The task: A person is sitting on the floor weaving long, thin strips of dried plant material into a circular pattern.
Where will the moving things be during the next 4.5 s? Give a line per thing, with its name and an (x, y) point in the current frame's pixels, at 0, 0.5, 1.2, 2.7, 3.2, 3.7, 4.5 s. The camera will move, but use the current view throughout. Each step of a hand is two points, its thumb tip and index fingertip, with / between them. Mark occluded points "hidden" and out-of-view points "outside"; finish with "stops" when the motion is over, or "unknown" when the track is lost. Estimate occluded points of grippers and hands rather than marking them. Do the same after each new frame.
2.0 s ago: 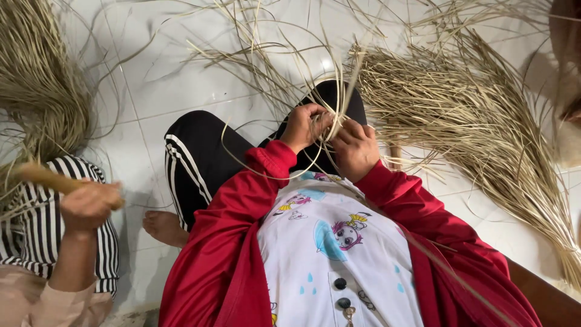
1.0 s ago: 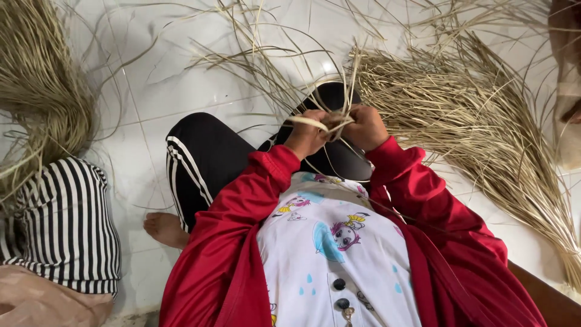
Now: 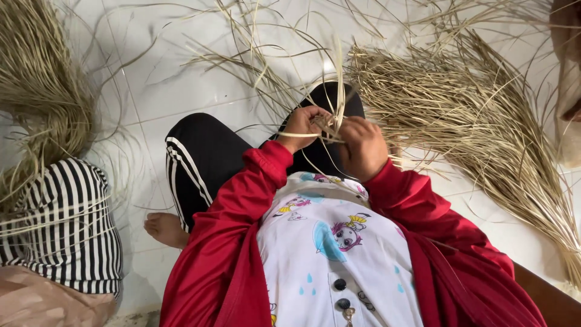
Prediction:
right hand: (341, 145)/(338, 134) (329, 146)/(327, 139) (341, 121)/(348, 126) (332, 126)/(334, 131) (331, 119)/(333, 120) (334, 120)/(331, 108) (344, 142)/(346, 130)

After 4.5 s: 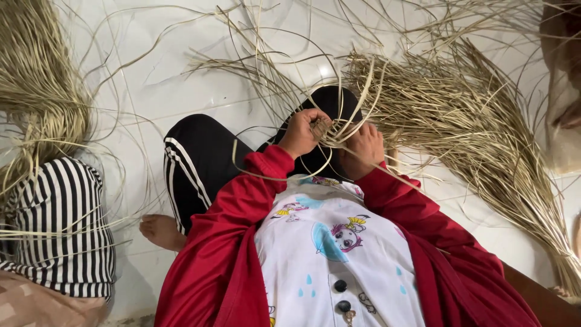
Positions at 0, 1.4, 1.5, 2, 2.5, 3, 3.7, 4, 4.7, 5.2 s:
partly woven bunch of dried strips: (327, 134) (328, 127) (327, 124) (324, 125) (323, 132) (325, 122) (321, 110) stops
left hand: (329, 122)/(330, 123) (330, 132)/(329, 130) (330, 129)/(328, 129) (324, 131)/(314, 132) (330, 125)/(326, 124) (321, 117)/(320, 117) (321, 110)/(318, 112) (323, 109)/(318, 112) (323, 112)/(321, 111) (325, 114)/(326, 114)
right hand: (344, 145)/(346, 133) (342, 127)/(348, 123) (340, 127)/(346, 125) (347, 120)/(348, 121) (332, 143)/(331, 136) (364, 186)/(361, 175) (486, 103)/(496, 68) unknown

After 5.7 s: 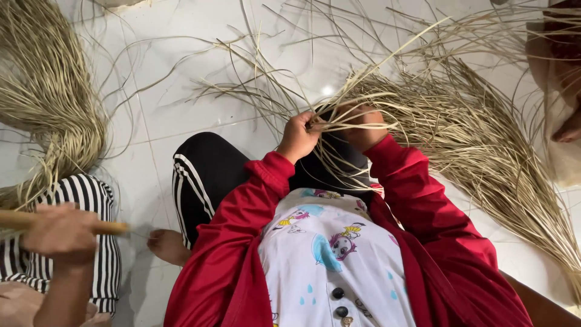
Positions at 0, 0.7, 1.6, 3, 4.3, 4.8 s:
left hand: (323, 124)/(322, 126) (322, 122)/(318, 124) (324, 119)/(321, 121) (280, 94)/(280, 96) (298, 84)/(282, 87) (314, 124)/(311, 131)
right hand: (336, 123)/(337, 121) (333, 121)/(336, 121) (330, 126)/(332, 120) (324, 144)/(321, 153) (325, 137)/(317, 144) (321, 159)/(321, 169)

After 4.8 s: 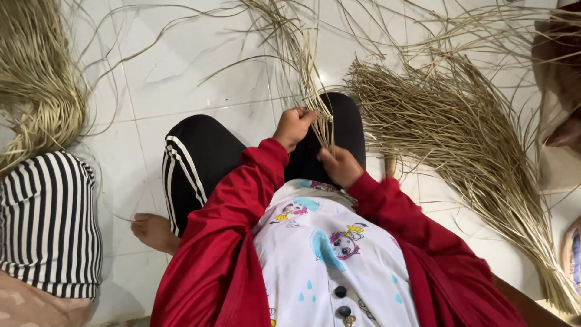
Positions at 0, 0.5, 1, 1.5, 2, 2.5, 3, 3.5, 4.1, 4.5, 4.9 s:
partly woven bunch of dried strips: (320, 113) (335, 127) (358, 127) (361, 120) (366, 116) stops
single long dried strip: hidden hidden hidden hidden (414, 74) (405, 62) (341, 20) (381, 99) (276, 136) (164, 147) (231, 150)
left hand: (318, 112)/(315, 120) (323, 126)/(312, 115) (326, 126)/(313, 113) (325, 123)/(315, 112) (302, 99)/(293, 92) (277, 91)/(276, 88) (293, 40)/(316, 65) (296, 112)/(296, 135) (187, 211)/(207, 224) (307, 121)/(299, 93) (316, 98)/(306, 120)
right hand: (322, 150)/(321, 160) (409, 232)/(405, 226) (384, 123)/(379, 93) (398, 125)/(405, 113) (408, 83)/(407, 79) (386, 75)/(386, 74) (349, 15)/(348, 18) (306, 112)/(304, 110) (364, 59)/(361, 55) (319, 107)/(321, 105) (327, 94)/(326, 88)

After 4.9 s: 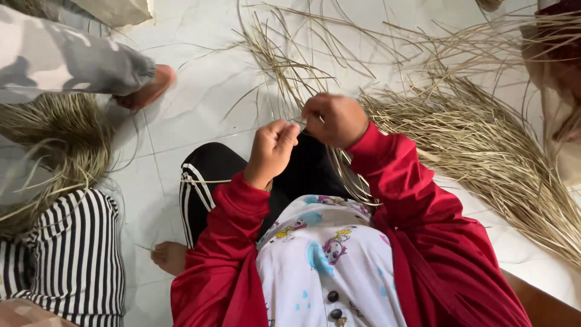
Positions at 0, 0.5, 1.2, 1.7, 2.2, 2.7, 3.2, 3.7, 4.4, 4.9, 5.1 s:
partly woven bunch of dried strips: (330, 148) (330, 148) (330, 148) (330, 148) (330, 148) (330, 148) (328, 133) (320, 137) (317, 142) (317, 146) (318, 148)
single long dried strip: (227, 181) (202, 118) (292, 101) (290, 124) (297, 119) (346, 86) (328, 129) (321, 134) hidden hidden hidden
left hand: (298, 126)/(293, 146) (56, 155)/(42, 146) (290, 110)/(299, 119) (202, 89)/(198, 85) (183, 80)/(187, 77) (333, 134)/(339, 137) (321, 129)/(319, 129) (310, 138)/(309, 138) (307, 146)/(311, 143) (308, 148)/(309, 146) (307, 150)/(309, 148)
right hand: (311, 120)/(310, 115) (428, 66)/(431, 67) (297, 107)/(291, 108) (377, 160)/(373, 167) (424, 164)/(421, 165) (399, 71)/(391, 70) (335, 134)/(335, 131) (334, 137)/(334, 135) (331, 136)/(331, 134) (333, 145)/(334, 143) (333, 149)/(337, 146)

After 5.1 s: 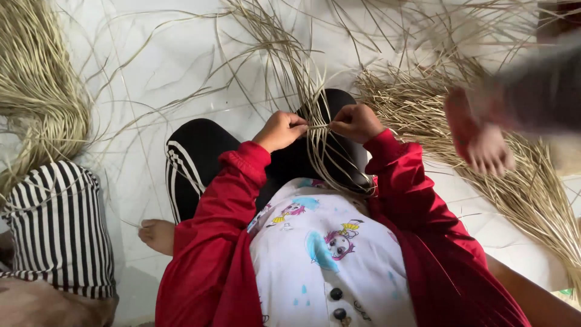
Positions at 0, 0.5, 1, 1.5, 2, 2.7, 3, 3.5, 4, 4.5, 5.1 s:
partly woven bunch of dried strips: (318, 128) (320, 119) (319, 123) (319, 122) (321, 120) (325, 122) (326, 122) (318, 123) (321, 125) (316, 116) (313, 114)
left hand: (305, 129)/(307, 128) (315, 123)/(313, 122) (313, 124)/(312, 123) (312, 123)/(313, 120) (311, 121)/(311, 119) (315, 122)/(315, 122) (316, 122)/(317, 122) (313, 127)/(310, 127) (316, 127)/(315, 127) (315, 118)/(313, 120) (315, 119)/(312, 122)
right hand: (332, 129)/(336, 126) (330, 121)/(328, 113) (326, 123)/(328, 122) (325, 119)/(329, 120) (327, 117)/(331, 114) (314, 144)/(317, 148) (316, 137)/(313, 140) (314, 115)/(318, 118) (322, 119)/(324, 120) (320, 113)/(322, 113) (318, 108)/(317, 111)

